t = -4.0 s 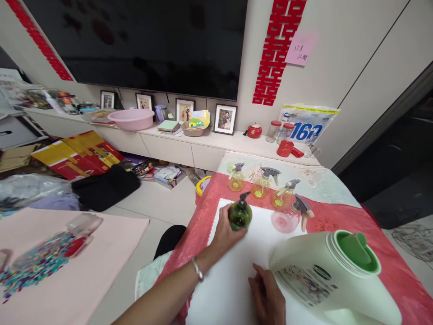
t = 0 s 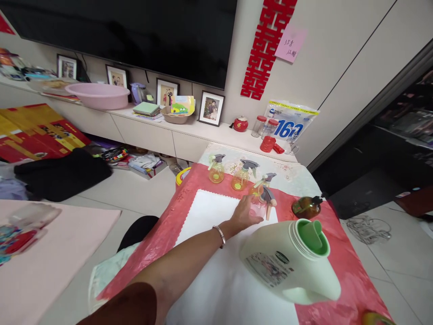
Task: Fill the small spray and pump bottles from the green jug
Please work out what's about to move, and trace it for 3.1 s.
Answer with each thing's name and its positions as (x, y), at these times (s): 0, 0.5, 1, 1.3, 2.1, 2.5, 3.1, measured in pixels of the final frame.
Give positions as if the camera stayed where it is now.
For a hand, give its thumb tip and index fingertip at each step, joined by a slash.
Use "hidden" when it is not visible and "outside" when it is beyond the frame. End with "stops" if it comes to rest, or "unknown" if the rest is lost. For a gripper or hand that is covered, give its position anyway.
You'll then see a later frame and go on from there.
clear pink spray bottle: (256, 208) (217, 229) (206, 261) (203, 280) (190, 293) (185, 300) (191, 255)
grey and pink trigger spray head: (268, 197) (229, 210) (214, 240) (212, 234) (204, 225) (206, 216) (210, 202)
left hand: (262, 222)/(257, 197) (226, 244)/(220, 212) (216, 284)/(216, 235) (209, 297)/(219, 248) (183, 298)/(214, 256) (181, 304)/(211, 273) (194, 284)/(202, 234)

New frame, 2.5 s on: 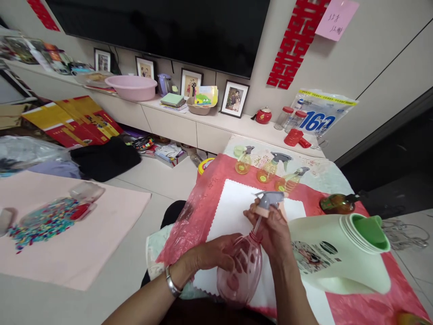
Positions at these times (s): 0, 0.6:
clear pink spray bottle: (240, 269) (234, 236)
grey and pink trigger spray head: (269, 200) (249, 190)
left hand: (236, 272)/(252, 252) (236, 259)/(238, 219)
right hand: (270, 213)/(260, 204) (245, 185)/(248, 184)

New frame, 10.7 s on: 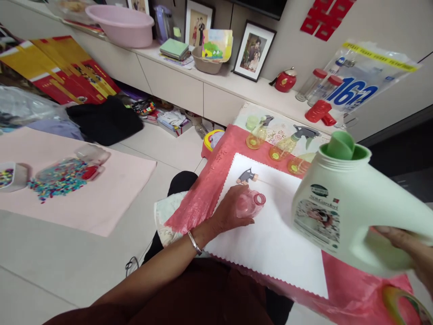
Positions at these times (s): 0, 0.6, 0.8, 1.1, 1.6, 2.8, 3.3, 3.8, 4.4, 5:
clear pink spray bottle: (248, 205) (247, 205) (245, 203) (241, 204) (229, 212) (247, 214) (251, 217) stops
grey and pink trigger spray head: (247, 177) (247, 177) (247, 177) (247, 177) (246, 177) (282, 202) (278, 199) (280, 197) (278, 188) (284, 191)
large pale green jug: hidden (322, 206) (332, 209) stops
left hand: (256, 227)/(248, 187) (255, 223)/(247, 188) (254, 221)/(246, 186) (246, 220)/(235, 186) (232, 227)/(224, 195) (256, 235)/(246, 194) (262, 238)/(248, 198) (264, 240)/(251, 198) (267, 247)/(250, 200) (266, 245)/(250, 197)

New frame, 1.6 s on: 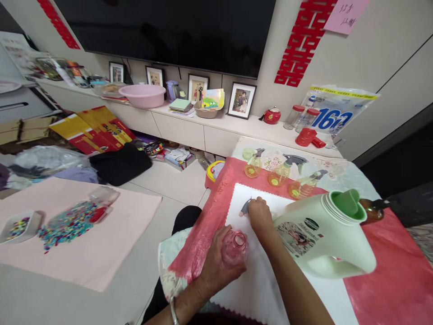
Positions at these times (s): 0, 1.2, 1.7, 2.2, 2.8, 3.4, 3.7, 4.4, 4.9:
clear pink spray bottle: (234, 248) (251, 249) (255, 253) (255, 254) (256, 257) (256, 256) (255, 255) (252, 251) (251, 248)
grey and pink trigger spray head: (248, 207) (278, 233) (275, 230) (276, 227) (274, 218) (278, 220) (274, 218) (273, 221) (269, 221)
left hand: (239, 267)/(227, 229) (263, 274)/(247, 227) (270, 278)/(249, 230) (271, 280)/(252, 230) (275, 288)/(252, 232) (273, 285)/(251, 229) (273, 285)/(250, 229) (267, 276)/(247, 226) (265, 270)/(245, 226)
right hand: (241, 203)/(248, 201) (271, 242)/(269, 239) (269, 243)/(269, 229) (268, 238)/(267, 229) (272, 238)/(271, 227) (269, 242)/(272, 227) (275, 239)/(269, 225) (260, 235)/(265, 225) (256, 238)/(261, 226)

